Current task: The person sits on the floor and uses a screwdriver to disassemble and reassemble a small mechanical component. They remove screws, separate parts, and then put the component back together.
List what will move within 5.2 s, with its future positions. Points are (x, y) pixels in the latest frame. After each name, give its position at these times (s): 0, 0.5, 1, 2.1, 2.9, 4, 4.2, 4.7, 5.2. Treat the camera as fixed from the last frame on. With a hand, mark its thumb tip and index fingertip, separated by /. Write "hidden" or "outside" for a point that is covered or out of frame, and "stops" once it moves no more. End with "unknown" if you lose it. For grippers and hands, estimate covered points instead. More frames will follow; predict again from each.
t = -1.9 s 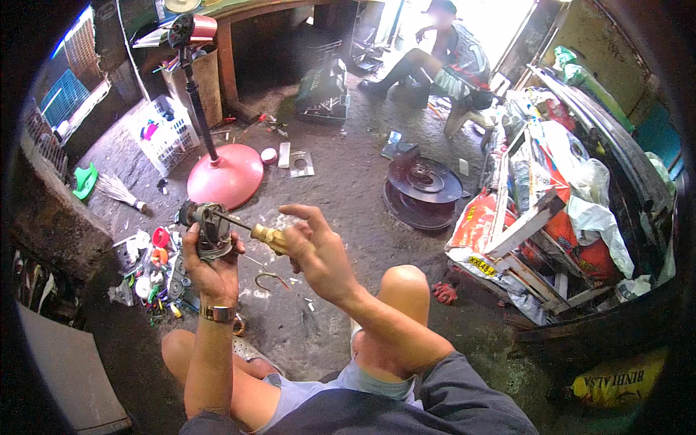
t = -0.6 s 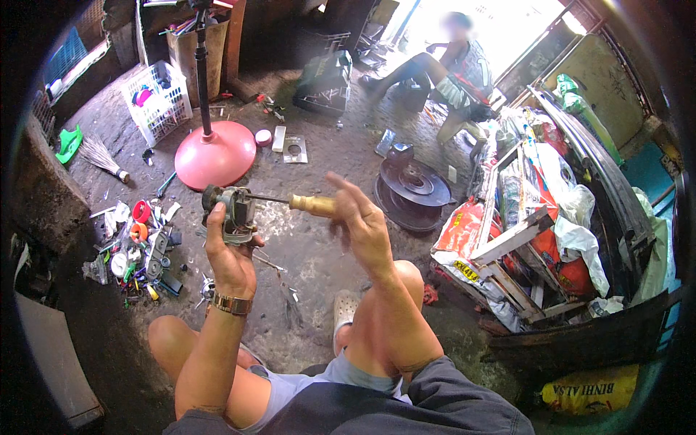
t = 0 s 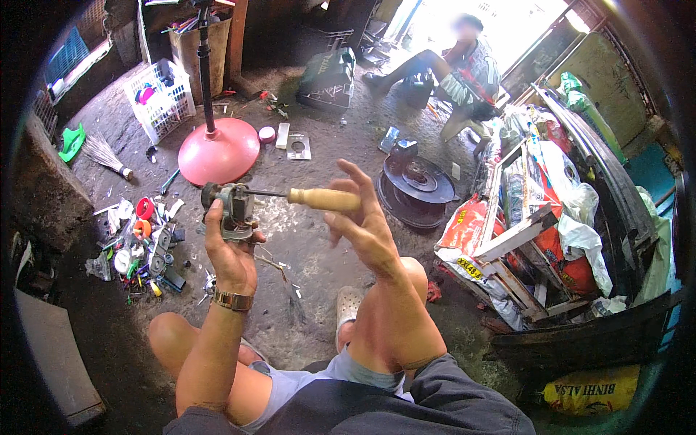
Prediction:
gray metal fan motor housing: (232, 210) (239, 210) (232, 212) (225, 205) (205, 205) (75, 281) (86, 268) (61, 301) (71, 290)
yellow-handled screwdriver: (302, 197) (308, 198) (301, 203) (311, 228) (271, 264) (165, 223) (136, 235) (256, 274) (249, 268)
left hand: (214, 202)/(231, 199) (217, 202)/(238, 199) (204, 209)/(235, 198) (199, 201)/(225, 187) (186, 198)/(211, 184) (61, 295)/(68, 269) (72, 280)/(84, 248) (57, 316)/(56, 287) (61, 309)/(63, 282)
right hand: (340, 196)/(337, 170) (350, 191)/(339, 172) (333, 213)/(330, 180) (283, 242)/(291, 213) (262, 280)/(272, 267) (153, 245)/(172, 218) (130, 253)/(130, 237) (246, 287)/(253, 286) (152, 238)/(160, 208)

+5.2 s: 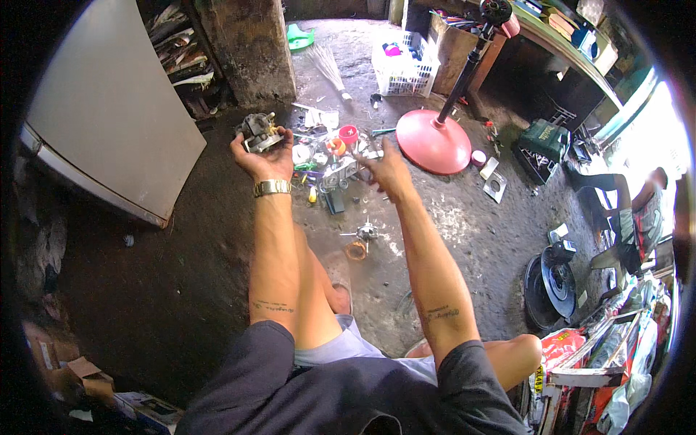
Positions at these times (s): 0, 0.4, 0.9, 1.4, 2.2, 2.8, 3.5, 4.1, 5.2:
gray metal fan motor housing: (260, 133) (271, 129) (361, 133) (406, 157) (448, 196) (416, 173) (421, 178) (419, 186) (433, 193)
yellow-handled screwdriver: (427, 243) (434, 235) (446, 222) (461, 226) (491, 238) (474, 235) (462, 223) (461, 226) (480, 227)
left hand: (236, 136)/(256, 122) (247, 130)/(266, 118) (337, 122)/(379, 117) (388, 141)/(413, 143) (433, 172)/(459, 184) (400, 156)/(424, 160) (408, 161)/(427, 163) (411, 172)/(427, 173) (422, 176)/(435, 177)
right hand: (363, 161)/(383, 146) (391, 281)/(394, 280) (442, 240)/(451, 218) (457, 241)/(466, 222) (486, 225)/(487, 225) (466, 247)/(481, 219) (461, 239)/(467, 218) (459, 247)/(468, 222) (499, 231)/(510, 218)

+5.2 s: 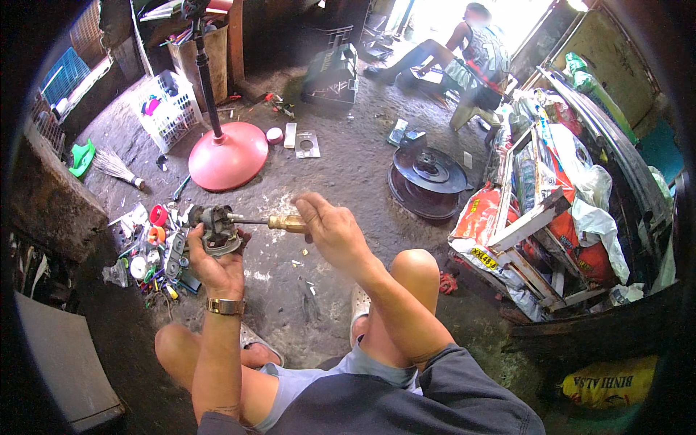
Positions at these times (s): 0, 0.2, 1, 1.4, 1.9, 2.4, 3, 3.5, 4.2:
gray metal fan motor housing: (219, 229) (218, 230) (220, 231) (223, 229) (231, 229) (251, 237) (253, 236) (241, 235) (214, 253)
yellow-handled screwdriver: (276, 223) (275, 216) (278, 214) (282, 218) (297, 233) (296, 216) (318, 211) hidden hidden
small gearbox cover with white shaft: hidden hidden hidden hidden hidden (261, 223) (267, 224) (278, 223) hidden
left hand: (196, 226)/(210, 214) (197, 226)/(210, 215) (200, 227)/(213, 215) (202, 226)/(217, 214) (209, 223)/(222, 213) (225, 232)/(248, 218) (232, 232)/(251, 220) (222, 232)/(241, 219) (190, 255)/(205, 241)
right hand: (295, 211)/(302, 185) (294, 210)/(298, 184) (299, 215)/(297, 194) (304, 217)/(305, 188) (295, 241)/(291, 216) (279, 239)/(285, 221) (287, 228)/(290, 221) (299, 223)/(304, 215) (247, 260)/(249, 250)

